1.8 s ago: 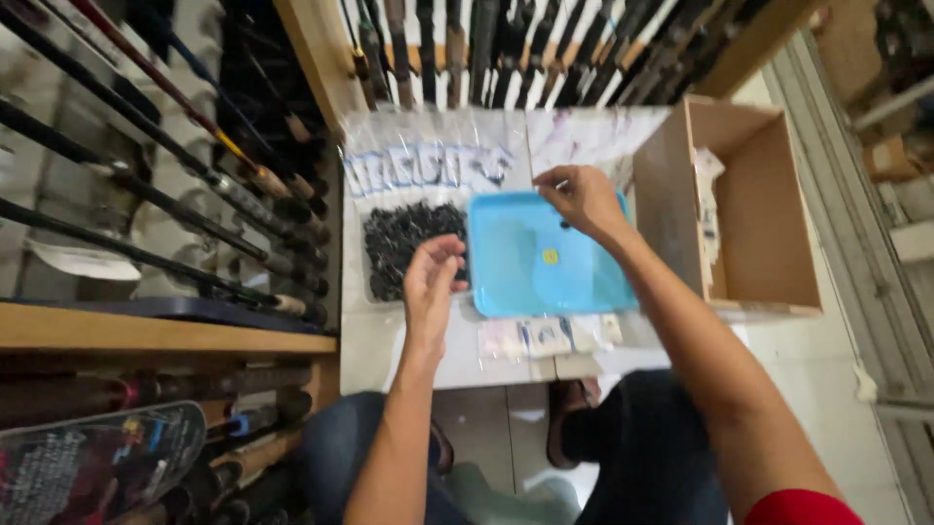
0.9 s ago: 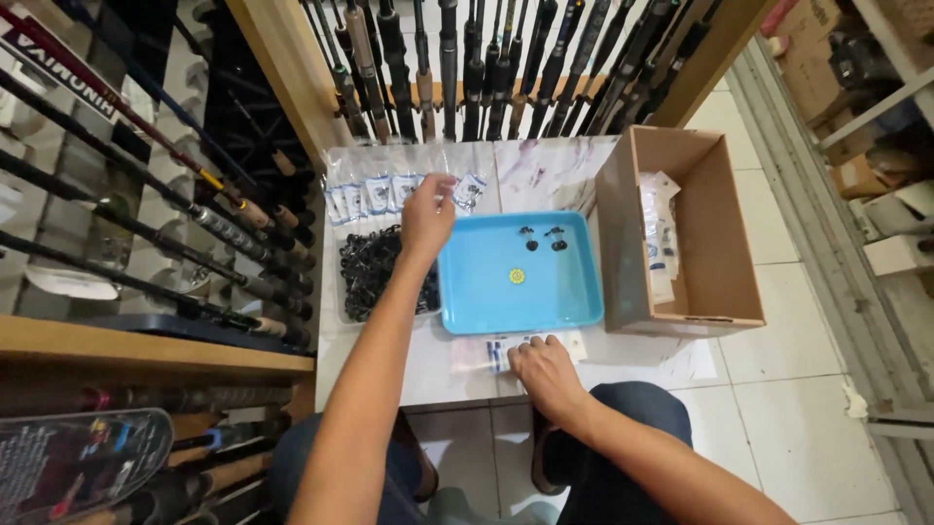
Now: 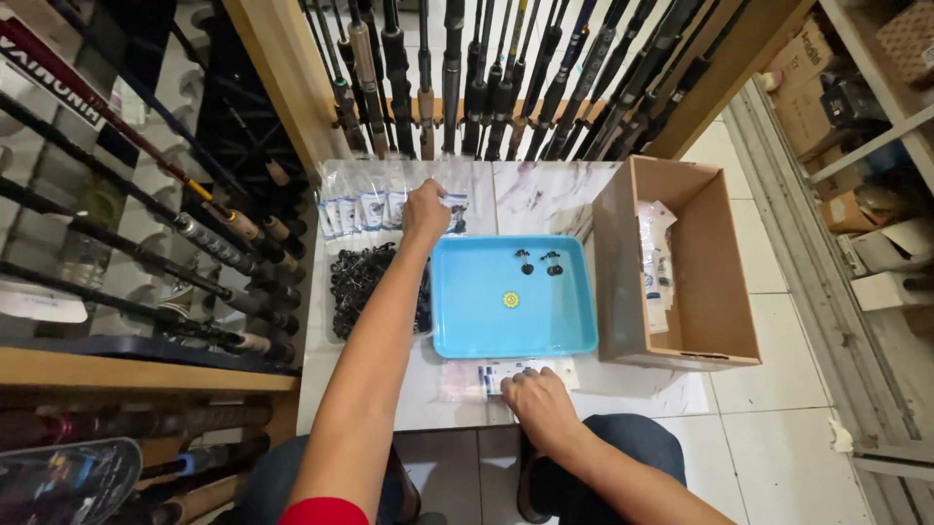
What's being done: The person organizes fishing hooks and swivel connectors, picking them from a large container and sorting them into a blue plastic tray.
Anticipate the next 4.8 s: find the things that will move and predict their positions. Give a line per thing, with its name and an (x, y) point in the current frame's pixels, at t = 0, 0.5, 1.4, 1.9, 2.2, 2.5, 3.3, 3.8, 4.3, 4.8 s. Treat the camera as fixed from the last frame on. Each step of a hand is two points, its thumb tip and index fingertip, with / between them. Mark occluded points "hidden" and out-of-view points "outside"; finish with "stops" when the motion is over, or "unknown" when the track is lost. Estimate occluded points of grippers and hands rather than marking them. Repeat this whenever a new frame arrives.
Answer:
clear packet with blue-white label: (501, 379) (501, 382) (479, 332) (475, 317) (482, 332) (480, 347) (466, 314) (457, 306) stops
left hand: (437, 210)/(444, 197) (444, 223)/(445, 207) (471, 313)/(500, 319) (486, 329)/(473, 303) (494, 345)/(489, 323) (476, 311)/(516, 350) (460, 299)/(479, 324) (448, 290)/(471, 314) stops
right hand: (533, 400)/(521, 407) (526, 380)/(528, 383) (505, 301)/(504, 293) (547, 257)/(523, 248) (512, 311)/(506, 273) (502, 315)/(494, 297) (535, 267)/(532, 265) (526, 282)/(518, 280) (492, 313)/(501, 308) (498, 320)/(502, 301)

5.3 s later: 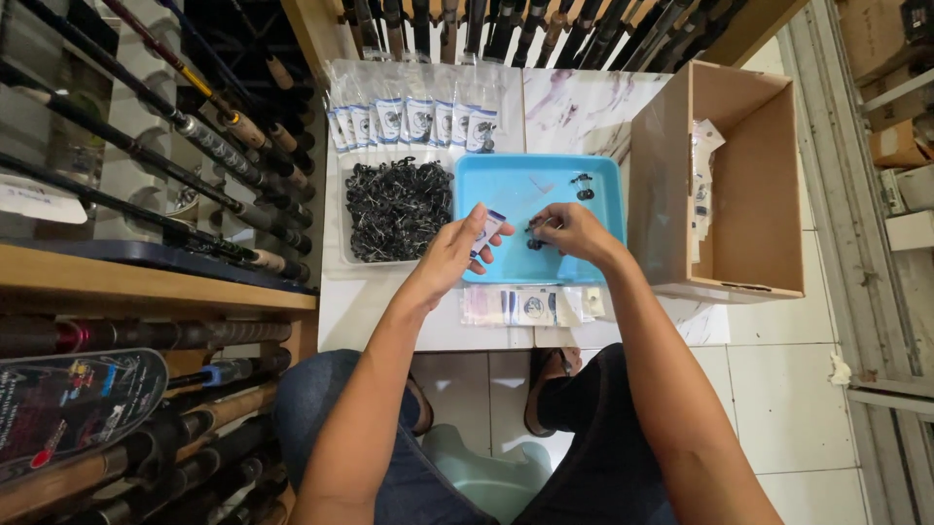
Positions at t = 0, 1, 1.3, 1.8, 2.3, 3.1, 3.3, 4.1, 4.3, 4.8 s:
clear packet with blue-white label: (490, 229) (504, 249) (512, 260) (513, 270) (513, 265) (494, 242) (494, 243) (497, 245) stops
black swivel connector: hidden (574, 214) (566, 237) (537, 253) (521, 262) (489, 253) (490, 255) stops
black swivel connector: hidden hidden hidden hidden hidden hidden hidden (561, 246) (570, 245) (560, 209)
left hand: (482, 205)/(506, 232) (500, 223)/(524, 254) (514, 237)/(534, 266) (518, 235)/(540, 276) (519, 236)/(538, 274) (485, 209)/(519, 244) (485, 211)/(521, 249) (493, 213)/(519, 252) (494, 214)/(520, 251) (501, 218)/(523, 255)
right hand: (539, 234)/(536, 226) (589, 202)/(569, 196) (580, 225)/(577, 203) (559, 244)/(558, 235) (556, 244)/(549, 241) (525, 245)/(527, 232) (529, 243)/(530, 235) (553, 238)/(542, 236) (565, 229)/(549, 221) (582, 205)/(567, 178)

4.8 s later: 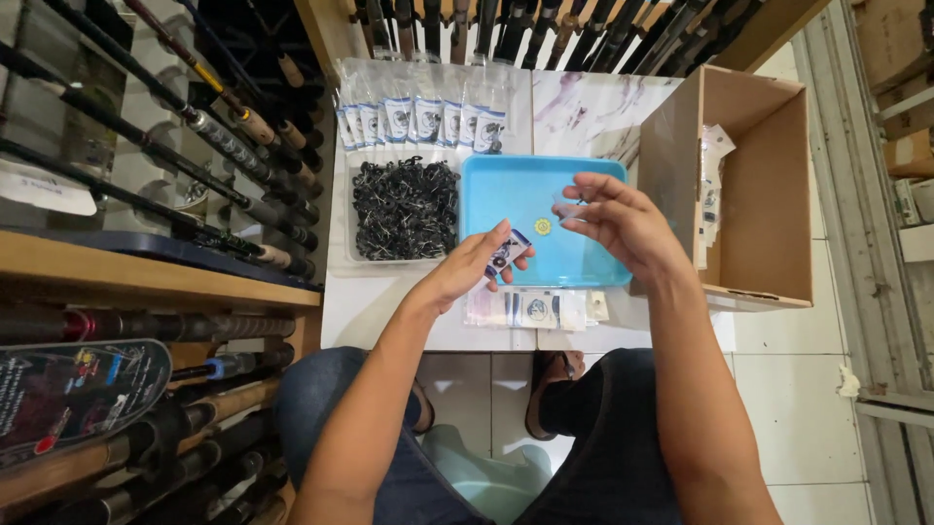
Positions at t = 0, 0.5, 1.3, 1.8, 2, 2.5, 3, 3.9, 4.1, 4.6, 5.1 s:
clear packet with blue-white label: (506, 251) (511, 257) (509, 268) (503, 261) (501, 259) (500, 257) (485, 241) (503, 261) (504, 265) (502, 273) (495, 259)
black swivel connector: (566, 211) (556, 228) (525, 263) (508, 265) (503, 263) hidden hidden hidden hidden hidden hidden
black swivel connector: hidden hidden hidden hidden (550, 240) (542, 237) (506, 260) (556, 231) (542, 246) (515, 272) (497, 262)
left hand: (507, 220)/(528, 257) (514, 228)/(529, 267) (518, 233)/(534, 275) (511, 227)/(526, 270) (509, 223)/(526, 266) (510, 223)/(527, 257) (484, 203)/(508, 241) (511, 226)/(522, 271) (515, 232)/(522, 276) (517, 241)/(523, 286) (504, 221)/(516, 266)
right hand: (589, 209)/(574, 181) (574, 220)/(571, 204) (540, 249)/(538, 207) (574, 241)/(528, 198) (578, 250)/(525, 202) (568, 252)/(527, 185) (547, 236)/(534, 214) (576, 232)/(567, 219) (565, 244)/(555, 231) (542, 270)/(538, 223) (572, 247)/(528, 191)

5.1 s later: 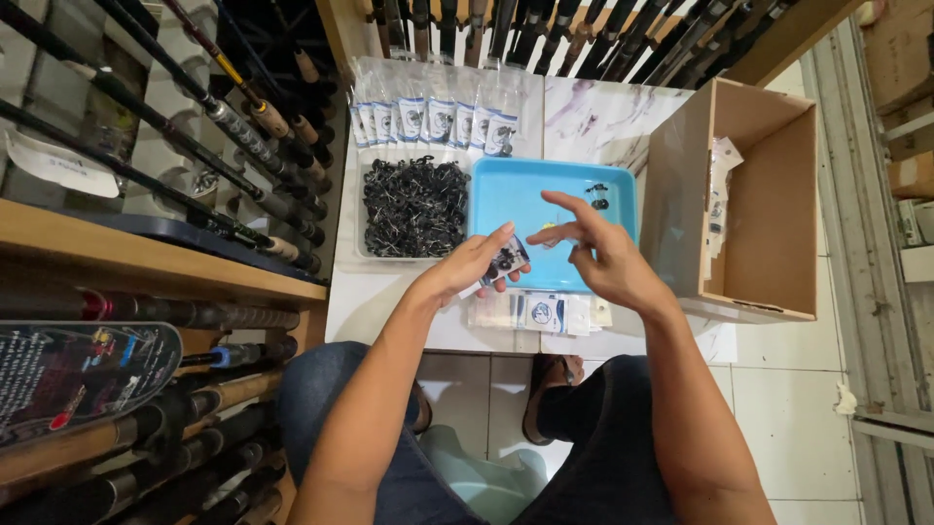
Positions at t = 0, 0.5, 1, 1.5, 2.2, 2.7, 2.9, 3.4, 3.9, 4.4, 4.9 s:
clear packet with blue-white label: (506, 260) (503, 257) (504, 256) (499, 228) (476, 125) (466, 126) stops
clear packet with blue-white label: hidden hidden hidden hidden hidden (538, 312) (538, 312) (538, 312) (534, 236) (512, 248) (528, 282)
left hand: (515, 224)/(524, 268) (513, 220)/(525, 261) (516, 222)/(525, 263) (514, 215)/(518, 211) (484, 205)/(490, 189) (482, 205)/(491, 190) (482, 207)/(491, 191) (493, 215)/(501, 201) (478, 196)/(492, 184) (524, 241)/(509, 234) (530, 236)/(558, 264)
right hand: (582, 252)/(540, 194) (566, 258)/(530, 194) (528, 265)/(526, 191) (497, 252)/(510, 231) (495, 131)/(495, 112) (517, 167)/(517, 162) (541, 284)/(548, 285) (552, 332)/(548, 330) (545, 233)/(543, 221) (535, 238)/(519, 230) (559, 232)/(555, 223)

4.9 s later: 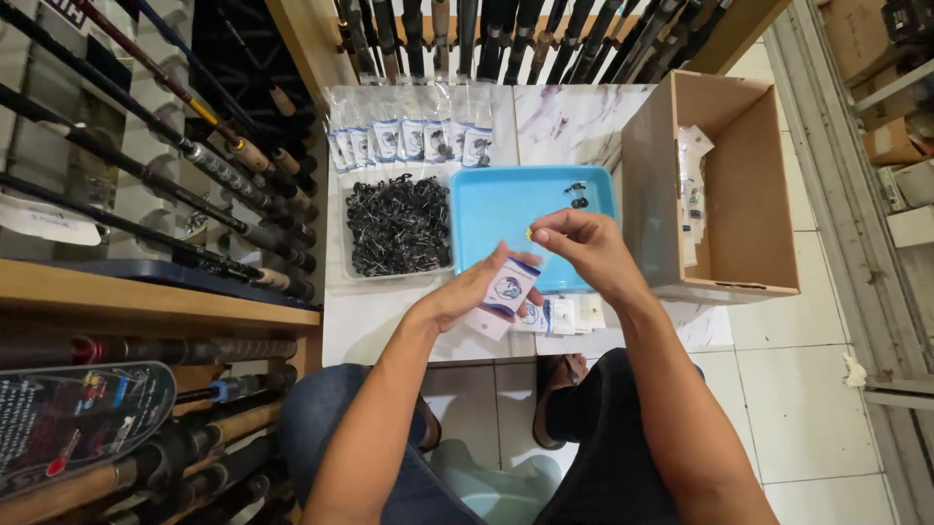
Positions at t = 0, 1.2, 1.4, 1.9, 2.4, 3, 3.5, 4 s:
clear packet with blue-white label: (511, 286) (500, 251) (493, 248) (483, 241) (484, 242) (483, 248) (503, 268) (507, 277)
black swivel connector: hidden hidden hidden hidden hidden (533, 235) (560, 232) (542, 251)
left hand: (506, 240)/(538, 265) (495, 232)/(515, 261) (490, 228)/(511, 258) (476, 218)/(501, 247) (476, 219)/(500, 249) (469, 214)/(508, 248) (505, 241)/(521, 277) (510, 245)/(525, 286)
right hand: (532, 234)/(529, 225) (604, 187)/(593, 178) (593, 215)/(575, 199) (516, 258)/(509, 250) (522, 256)/(526, 249) (537, 233)/(531, 194) (572, 226)/(559, 209) (558, 240)/(551, 227)

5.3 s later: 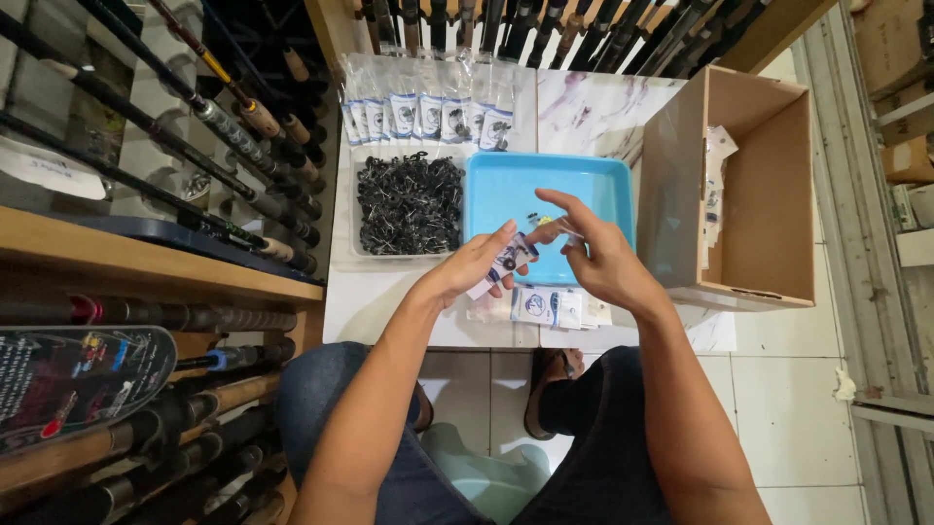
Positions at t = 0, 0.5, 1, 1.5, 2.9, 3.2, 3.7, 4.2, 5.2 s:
black swivel connector: hidden (539, 232) (553, 222) (573, 220) (517, 262) (511, 260) (499, 257) hidden hidden
black swivel connector: hidden hidden hidden (571, 237) (542, 224) (542, 224) (542, 224) (542, 224) (554, 236)
left hand: (518, 218)/(531, 257) (499, 205)/(517, 243) (501, 208)/(518, 247) (505, 210)/(519, 252) (519, 228)/(529, 262) (517, 227)/(526, 251) (504, 215)/(519, 238) (500, 212)/(516, 239) (516, 225)/(523, 252)
right hand: (579, 251)/(536, 190) (558, 232)/(555, 220) (540, 234)/(535, 216) (573, 238)/(564, 218) (543, 260)/(545, 220) (554, 242)/(537, 199) (568, 246)/(533, 186) (580, 218)/(560, 199) (578, 231)/(575, 203)

